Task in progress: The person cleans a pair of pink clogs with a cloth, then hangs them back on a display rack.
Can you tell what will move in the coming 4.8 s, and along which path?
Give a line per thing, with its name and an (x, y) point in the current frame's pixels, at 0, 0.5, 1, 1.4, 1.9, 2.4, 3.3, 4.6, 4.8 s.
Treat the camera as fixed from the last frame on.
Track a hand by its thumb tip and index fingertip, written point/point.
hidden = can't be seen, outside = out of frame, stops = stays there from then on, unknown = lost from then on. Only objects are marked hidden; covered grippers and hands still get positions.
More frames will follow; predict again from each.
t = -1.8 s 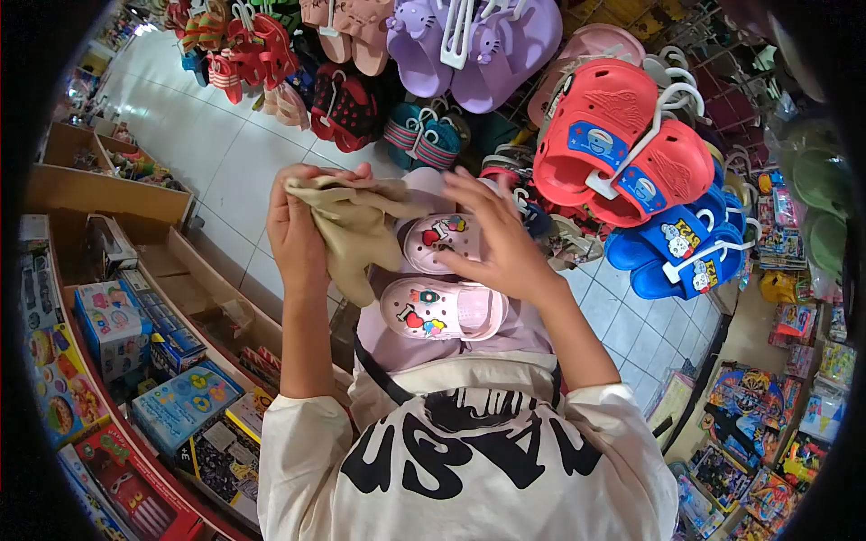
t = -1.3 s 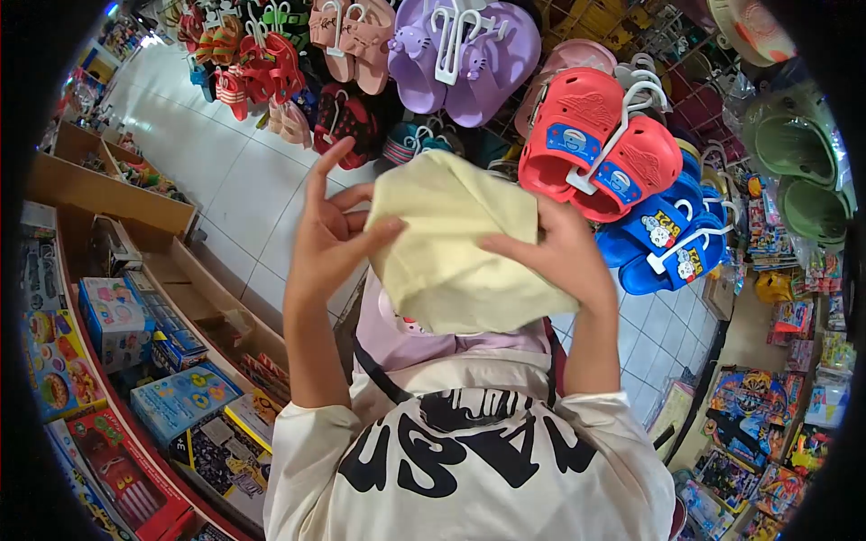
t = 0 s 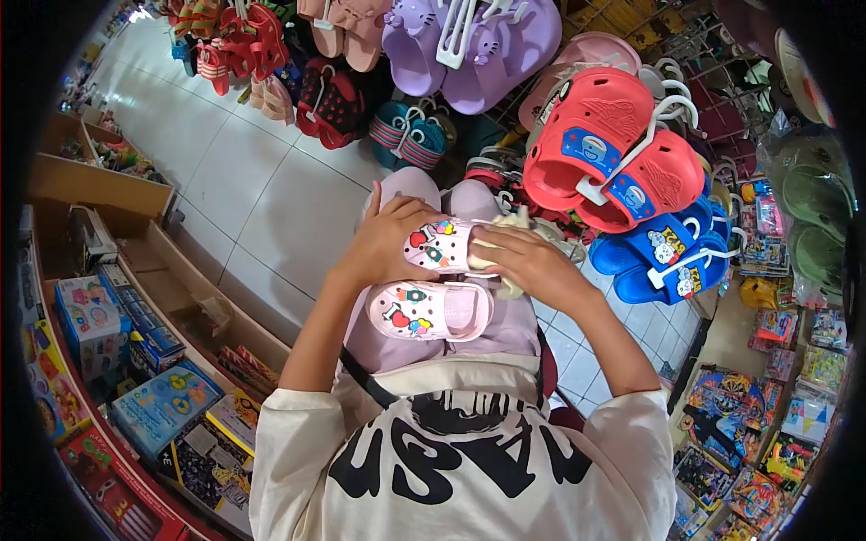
pale yellow cloth: (511, 243) (504, 260) (504, 267) (503, 270) (530, 262) (506, 276) (508, 299) (527, 277) (511, 251)
pink clog with charms: (447, 246) (445, 244) (453, 250) (446, 258) (465, 257) (459, 244) (457, 244) (457, 242) (443, 239)
left hand: (434, 278)/(443, 220) (440, 279)/(447, 213) (441, 280)/(439, 213) (436, 292)/(436, 235) (442, 288)/(432, 235) (442, 277)/(426, 217) stops
right hand: (491, 275)/(474, 247) (487, 261)/(477, 242) (478, 232)/(472, 218) (472, 223)/(474, 206) (532, 229)/(530, 218) (503, 239)/(504, 221) (497, 263)/(491, 252) (490, 294)/(472, 266) (463, 284)/(451, 256)

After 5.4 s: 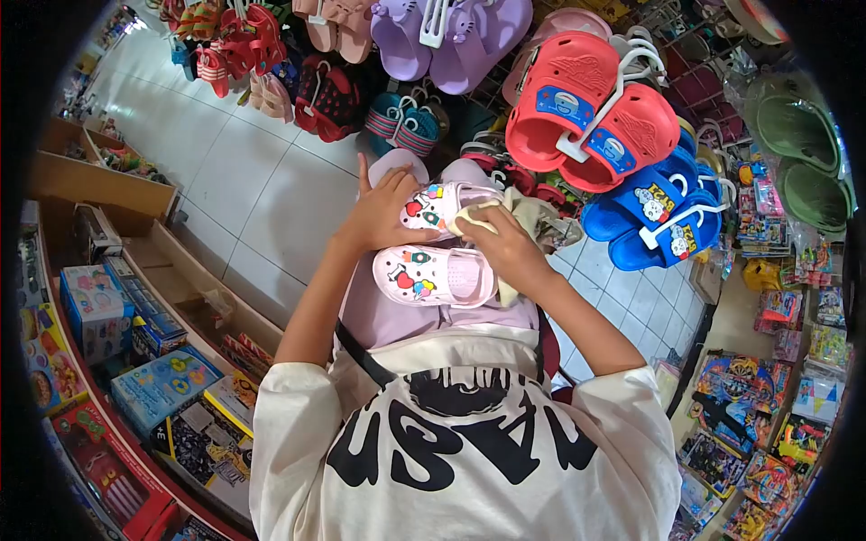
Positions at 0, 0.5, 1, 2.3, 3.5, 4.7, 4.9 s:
pale yellow cloth: (514, 223) (533, 222) (529, 236) (532, 222) (536, 220) (533, 265) (531, 228)
left hand: (435, 240)/(416, 190) (436, 235)/(415, 189) (436, 217)/(415, 191) (446, 233)/(447, 192) (444, 243)/(449, 197) (443, 236)/(446, 190) (445, 232)/(446, 189)
right hand: (473, 243)/(462, 225) (488, 252)/(469, 234) (498, 228)/(490, 206) (480, 218)/(467, 196) (484, 219)/(467, 197) (521, 237)/(511, 215) (509, 253)/(496, 234)

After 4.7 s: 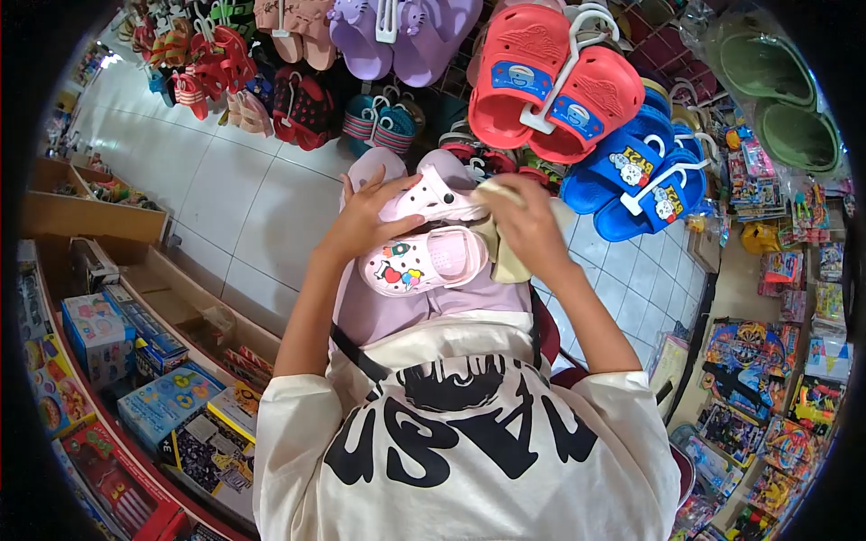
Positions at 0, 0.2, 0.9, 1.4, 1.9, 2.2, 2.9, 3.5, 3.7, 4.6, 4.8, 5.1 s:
pale yellow cloth: (511, 243) (507, 207) (500, 218) (514, 199) (508, 201) (509, 194) (509, 214) (499, 249) (493, 235) (494, 184) (499, 220) (487, 184)
pink clog with charms: (433, 199) (433, 197) (434, 186) (431, 196) (420, 202) (420, 203) (423, 204) (423, 205) (422, 204) (412, 208) (424, 194) (420, 208)
left hand: (420, 225)/(418, 180) (421, 222)/(419, 179) (409, 228)/(423, 183) (417, 228)/(414, 170) (409, 233)/(406, 177) (408, 235)/(403, 178) (413, 233)/(406, 179) (413, 235)/(405, 180) (408, 235)/(402, 180) (380, 226)/(391, 208) (384, 224)/(389, 194) (411, 214)/(409, 180)
right hand: (496, 216)/(483, 196) (489, 235)/(472, 217) (496, 182)/(491, 160) (479, 221)/(462, 212) (456, 222)/(441, 217) (477, 208)/(460, 199) (474, 219)/(464, 209) (474, 215)/(457, 207) (484, 193)/(470, 181) (463, 214)/(442, 188) (512, 211)/(489, 183) (466, 215)/(439, 188)

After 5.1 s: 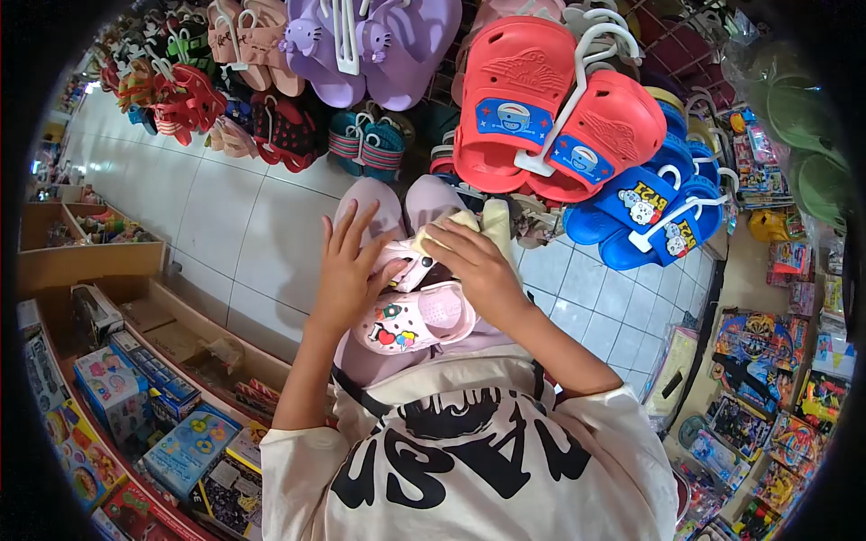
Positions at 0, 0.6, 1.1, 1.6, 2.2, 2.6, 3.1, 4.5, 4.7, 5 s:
pale yellow cloth: (480, 230) (466, 237) (478, 262) (469, 258) (482, 262) (459, 256) (514, 282) (498, 356) (511, 353) (480, 314)
pink clog with charms: (409, 260) (397, 252) (403, 252) (418, 228) (410, 225) (409, 219) (401, 245) (381, 246) (381, 246) (396, 239)
pink clog with charms: (415, 319) (415, 319) (415, 319) (415, 319) (415, 319) (415, 319) (415, 319) (415, 319) (415, 319) (388, 312)
left hand: (400, 266)/(395, 229) (373, 258)/(362, 240) (379, 222)/(381, 224) (418, 260)/(399, 194) (409, 267)/(384, 196) (411, 256)/(376, 194) (404, 292)/(383, 222) (362, 281)/(348, 246) (399, 287)/(370, 237) (382, 295)/(380, 257)
right hand: (458, 265)/(427, 241) (472, 237)/(461, 205) (479, 262)/(484, 227) (470, 233)/(463, 206) (503, 253)/(490, 229) (459, 267)/(452, 235) (548, 266)/(541, 238) (469, 348)/(425, 315) (488, 335)/(456, 311) (505, 273)/(485, 236)

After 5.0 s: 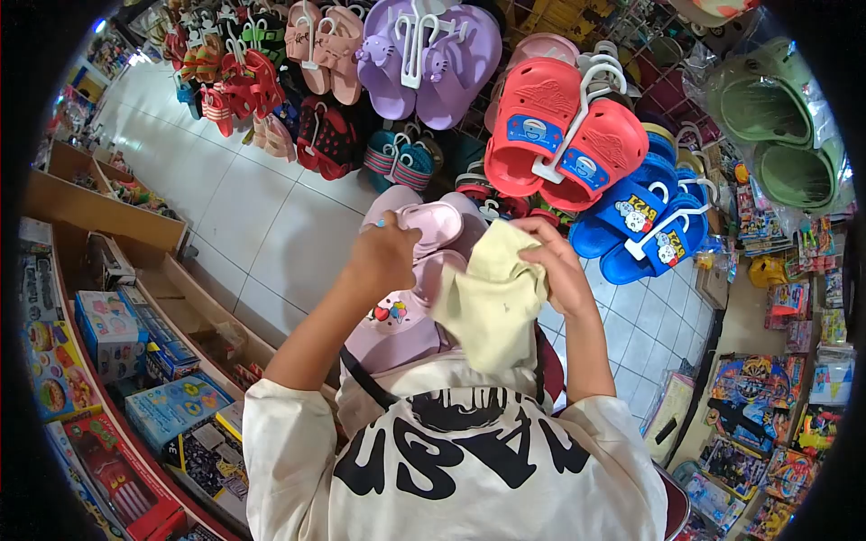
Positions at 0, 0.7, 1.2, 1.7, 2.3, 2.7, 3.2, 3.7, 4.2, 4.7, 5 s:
pale yellow cloth: (494, 298) (435, 350) stops
pink clog with charms: (428, 227) (461, 276) (454, 272) stops
pink clog with charms: (410, 295) (399, 287) (388, 273) (388, 273) (388, 273) (391, 269) (381, 261) (395, 272) stops
white plastic shoe hanger: (414, 46) (414, 46) (415, 41) (416, 59) (427, 254) (443, 278) (421, 266) (472, 262) (434, 283) (432, 241) (421, 249)
left hand: (407, 277)/(410, 245) (421, 255)/(440, 254) (361, 207)/(360, 185) (363, 224)/(359, 201) (387, 256)/(397, 250) (372, 279)/(368, 228) (371, 265)/(369, 236) (394, 296)/(388, 280) (390, 276)/(378, 240) (374, 276)/(366, 239) (409, 203)/(410, 197)
right hand: (520, 255)/(506, 225) (435, 235)/(427, 203) (423, 51)/(430, 25) (439, 30)/(438, 25) (416, 239)/(424, 190) (423, 257)/(422, 211) (405, 241)/(406, 213) (456, 231)/(453, 202) (423, 255)/(423, 228) (417, 212)/(428, 192) (421, 228)/(424, 209)

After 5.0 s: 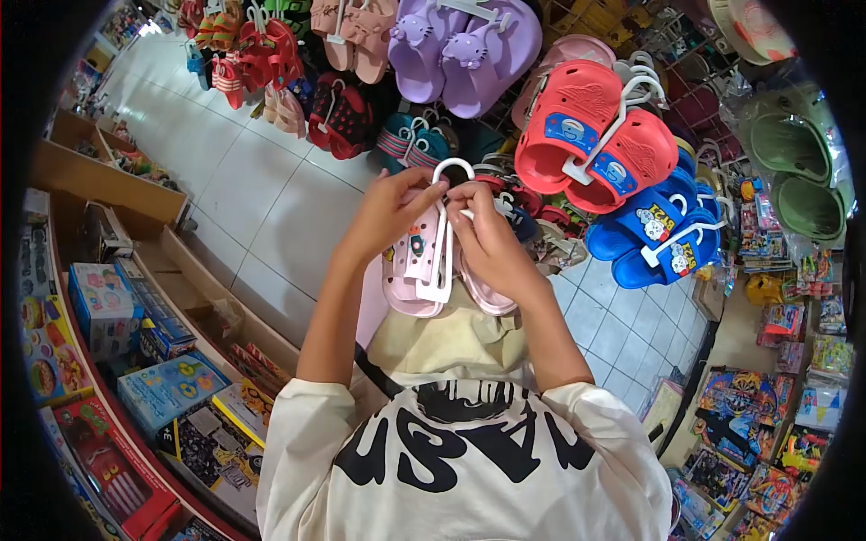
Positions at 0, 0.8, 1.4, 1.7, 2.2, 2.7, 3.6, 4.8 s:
pink clog with charms: (487, 277) (482, 268) (483, 277) (494, 233) (487, 226) (462, 216) (458, 176) (466, 243)
pink clog with charms: (415, 254) (415, 252) (419, 259) (427, 265) (420, 272) (393, 250) (392, 218) (394, 235)
white plastic shoe hanger: (440, 237) (442, 243) (449, 250) (456, 254) (449, 252) (424, 238) (424, 199) (423, 212)
left hand: (437, 189)/(437, 183) (438, 182)/(436, 199) (449, 192)/(441, 204) (454, 196)/(448, 205) (440, 198)/(422, 202) (404, 170)/(397, 182) (385, 127)/(377, 138) (409, 137)/(412, 112)
right hand: (450, 216)/(454, 197) (496, 301)/(500, 280) (464, 243)/(474, 224) (498, 193)/(530, 174) (487, 203)/(527, 188) (445, 239)/(492, 190) (453, 240)/(490, 176) (432, 145)/(428, 140)

